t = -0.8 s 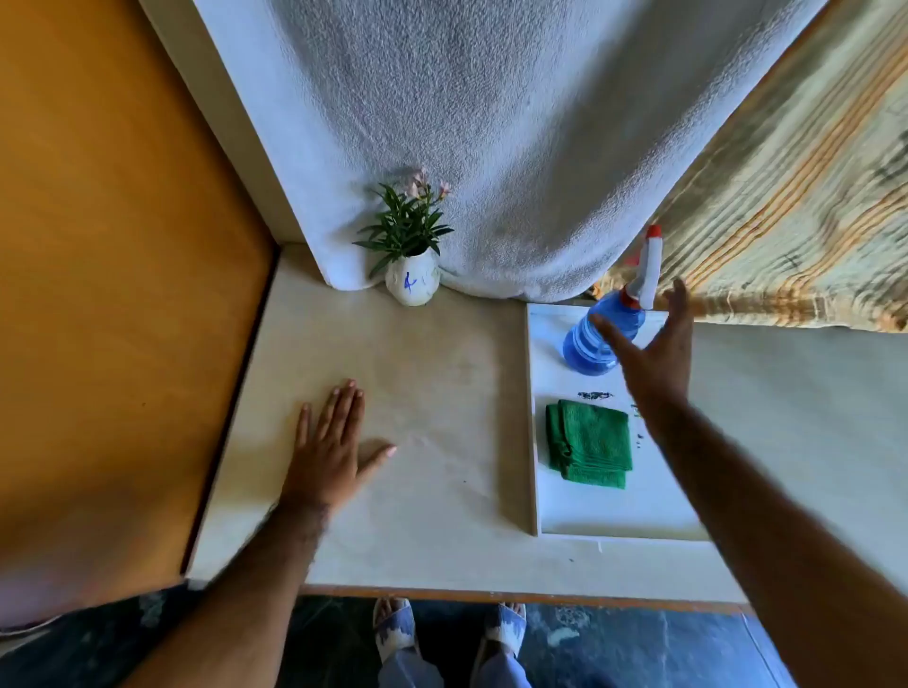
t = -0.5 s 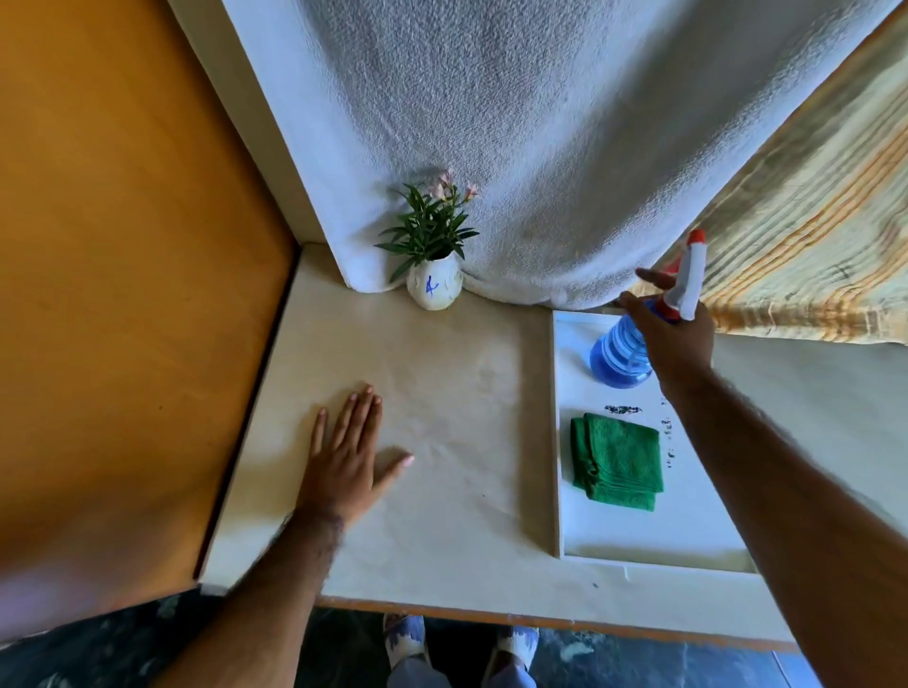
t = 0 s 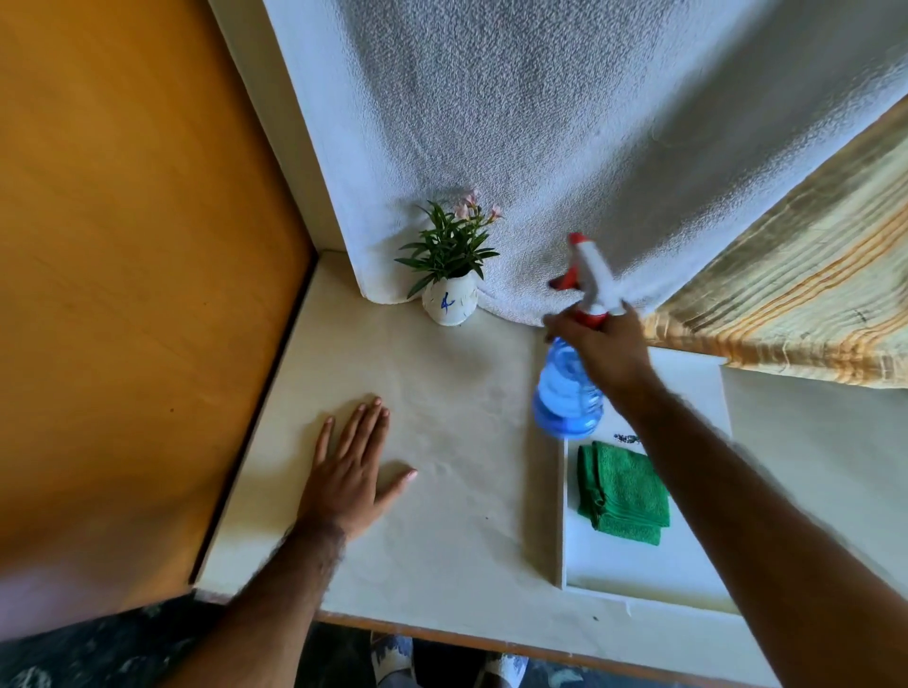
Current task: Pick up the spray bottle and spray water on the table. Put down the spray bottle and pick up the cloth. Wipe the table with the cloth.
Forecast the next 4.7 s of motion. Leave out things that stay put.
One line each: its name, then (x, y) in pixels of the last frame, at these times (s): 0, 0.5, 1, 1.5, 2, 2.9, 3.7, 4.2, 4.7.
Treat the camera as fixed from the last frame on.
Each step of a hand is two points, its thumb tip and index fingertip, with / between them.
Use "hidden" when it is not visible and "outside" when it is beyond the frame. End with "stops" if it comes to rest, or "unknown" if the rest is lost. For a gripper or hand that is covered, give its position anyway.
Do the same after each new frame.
blue spray bottle: (576, 366) (491, 417) (491, 416) (534, 380) (652, 354) (655, 367) stops
folded green cloth: (623, 491) (623, 491) (623, 491) (623, 491) (623, 491) (621, 487) (459, 379) (430, 325) (418, 325)
right hand: (550, 326)/(556, 302) (460, 359)/(461, 361) (460, 349)/(466, 364) (533, 330)/(530, 323) (653, 301)/(666, 294) (588, 540)/(614, 476) (473, 382)/(452, 362) (444, 331)/(422, 315) (432, 333)/(410, 320)

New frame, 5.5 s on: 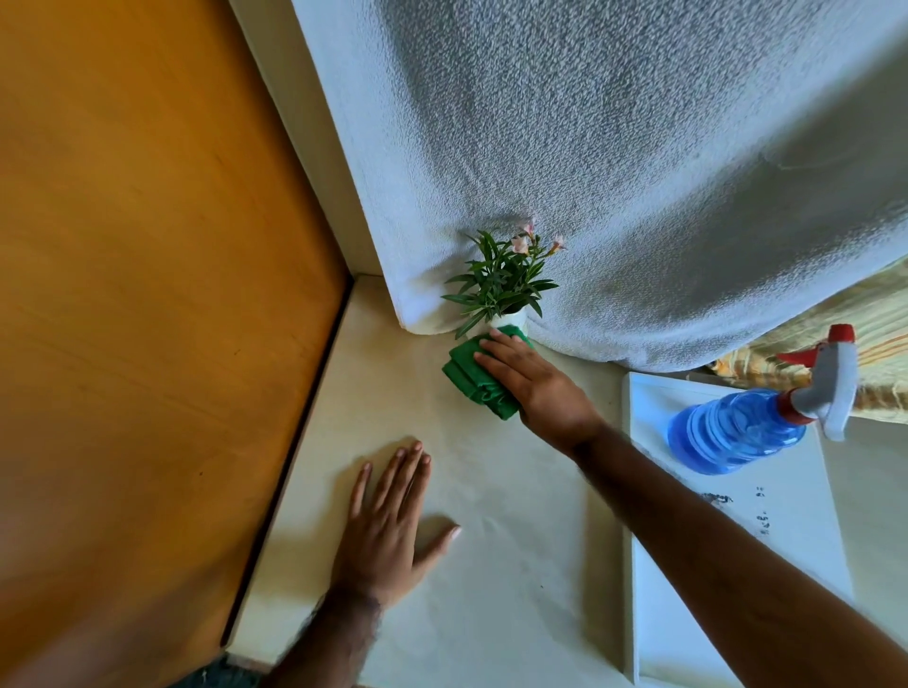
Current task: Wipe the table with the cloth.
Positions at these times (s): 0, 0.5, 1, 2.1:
folded green cloth: (487, 372) (472, 372) (472, 368) (616, 484)
right hand: (524, 380)/(483, 352) (505, 379)/(464, 354) (500, 360)/(465, 351) (638, 500)/(617, 447)

